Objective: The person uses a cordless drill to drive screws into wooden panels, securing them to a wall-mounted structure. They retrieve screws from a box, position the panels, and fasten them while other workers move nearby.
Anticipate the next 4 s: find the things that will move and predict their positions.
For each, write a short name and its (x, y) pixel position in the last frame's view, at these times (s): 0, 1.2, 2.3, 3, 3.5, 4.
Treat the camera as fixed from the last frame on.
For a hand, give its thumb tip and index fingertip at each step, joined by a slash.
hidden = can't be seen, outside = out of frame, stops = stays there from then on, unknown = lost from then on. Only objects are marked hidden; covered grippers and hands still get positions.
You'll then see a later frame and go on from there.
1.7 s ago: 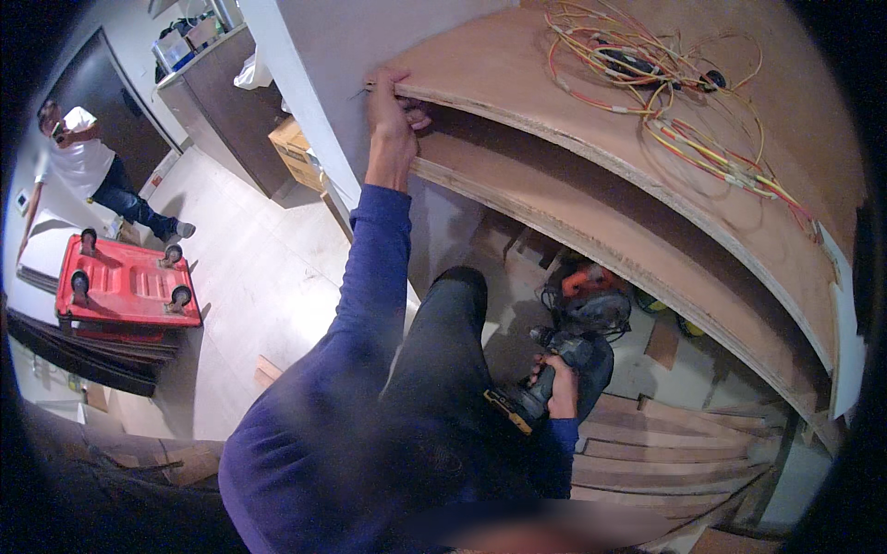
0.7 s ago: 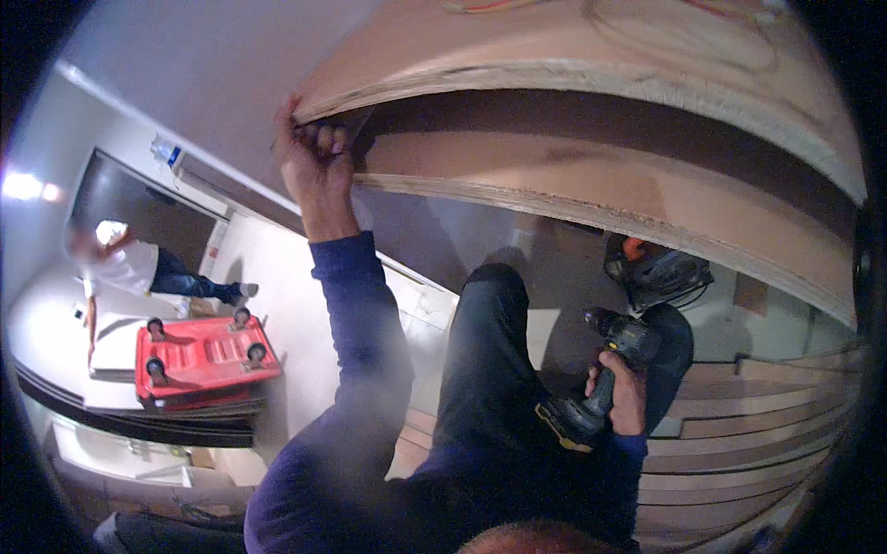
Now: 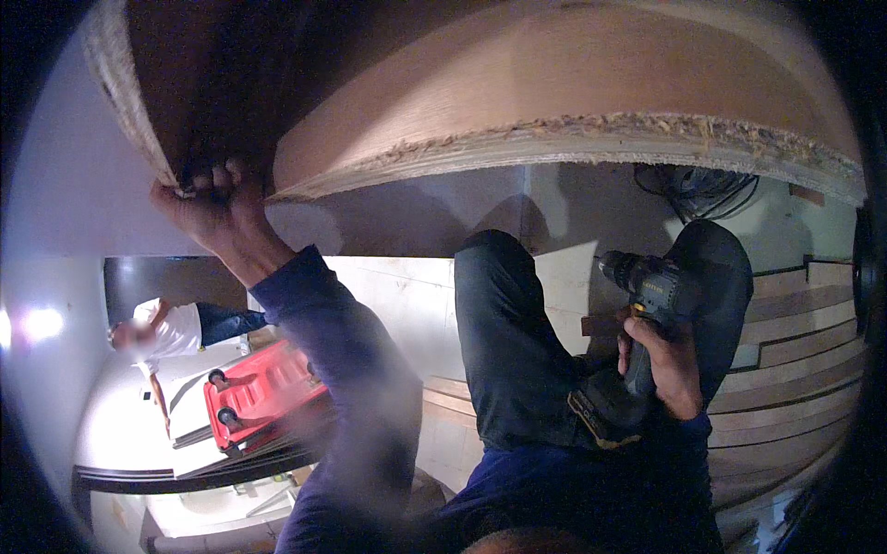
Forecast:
black and yellow cordless drill: (640, 346) (649, 308) (648, 289) (633, 296) stops
left hand: (161, 172)/(180, 170) (170, 172)/(201, 152) (187, 185)/(213, 167) (188, 176)/(217, 151) (219, 166)/(223, 156) (208, 162)/(213, 142)
right hand: (630, 322)/(630, 316) (641, 282)/(631, 289) (631, 262)/(627, 259) (618, 267)/(616, 270) stops

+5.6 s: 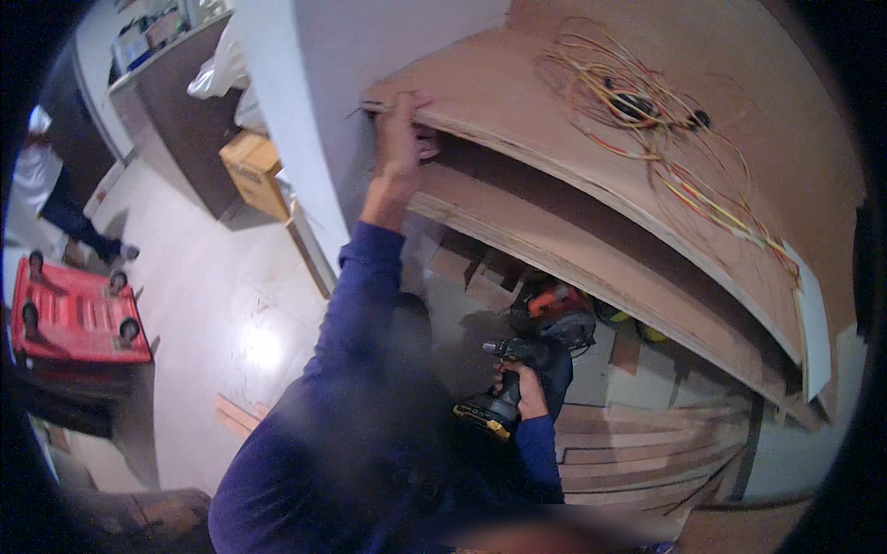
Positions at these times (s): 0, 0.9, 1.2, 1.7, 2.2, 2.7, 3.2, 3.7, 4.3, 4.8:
black and yellow cordless drill: (507, 385) (520, 399) (517, 415) (558, 466) (716, 503) (746, 540) hidden hidden hidden hidden
left hand: (412, 91)/(428, 102) (401, 97)/(408, 104) (400, 132)/(396, 136) (397, 153)/(391, 162) (348, 175)/(353, 185) (413, 334)/(409, 345) (534, 314)/(525, 319) (650, 405)/(650, 395) (765, 439)/(763, 427) (764, 440)/(758, 443)
right hand: (510, 362)/(501, 367) (506, 388)/(503, 389) (512, 398)/(503, 409) (544, 451)/(533, 453) (699, 495)/(691, 494) (719, 537)/(714, 537) unknown

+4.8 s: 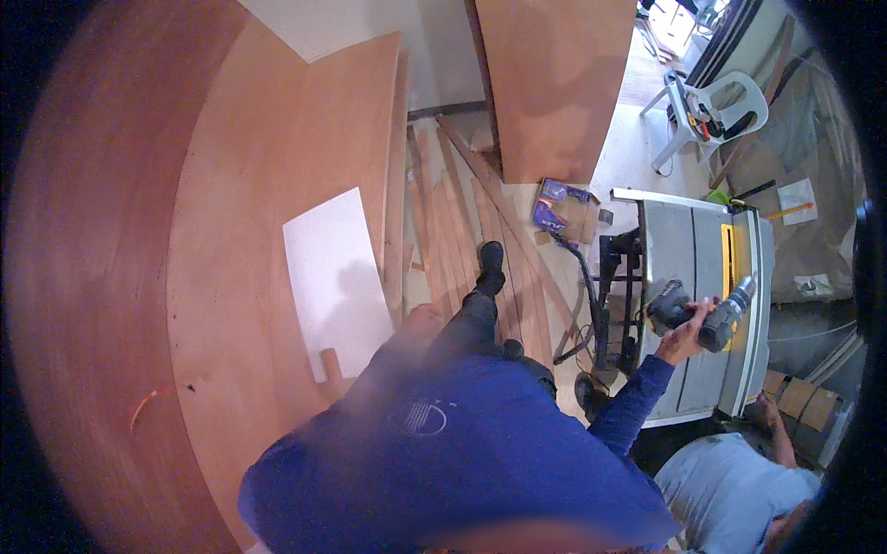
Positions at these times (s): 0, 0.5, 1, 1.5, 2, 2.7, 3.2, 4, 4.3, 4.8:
black and yellow cordless drill: (699, 314) (694, 245) (690, 240) (694, 239) (684, 259) (700, 227) (700, 227) hidden hidden hidden
left hand: (438, 319)/(441, 320) (408, 230)/(409, 229) (416, 199)/(415, 202) (441, 178)/(439, 182) (464, 153)/(462, 156) (464, 124)/(464, 128) (601, 96)/(599, 100) (683, 80)/(683, 81) (669, 53)/(669, 54) (608, 6)/(607, 7)
right hand: (707, 302)/(716, 298) (706, 239)/(707, 244) (697, 235)/(701, 241) (697, 239)/(704, 245) (676, 260)/(684, 266) (656, 250)/(656, 265) (655, 125)/(654, 128) unknown

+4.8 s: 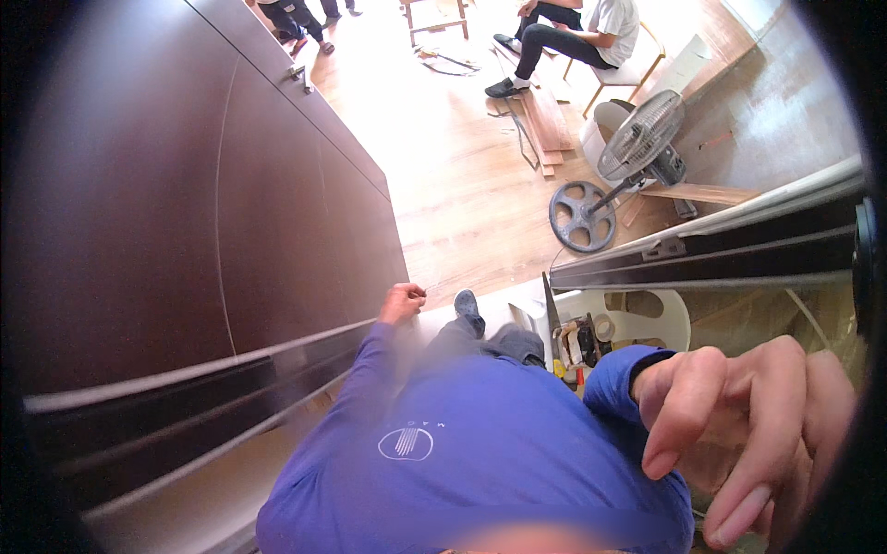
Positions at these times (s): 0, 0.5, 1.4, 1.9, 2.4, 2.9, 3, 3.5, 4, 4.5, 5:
left hand: (424, 300)/(424, 297) (412, 247)/(412, 244) (395, 132)/(396, 133) (350, 78)/(350, 78) (362, 62)/(362, 62) (365, 46)/(365, 47) (358, 43)/(358, 44) (355, 48)/(355, 49) (351, 46)/(351, 47) (352, 49)/(353, 50) (345, 19)/(348, 20)

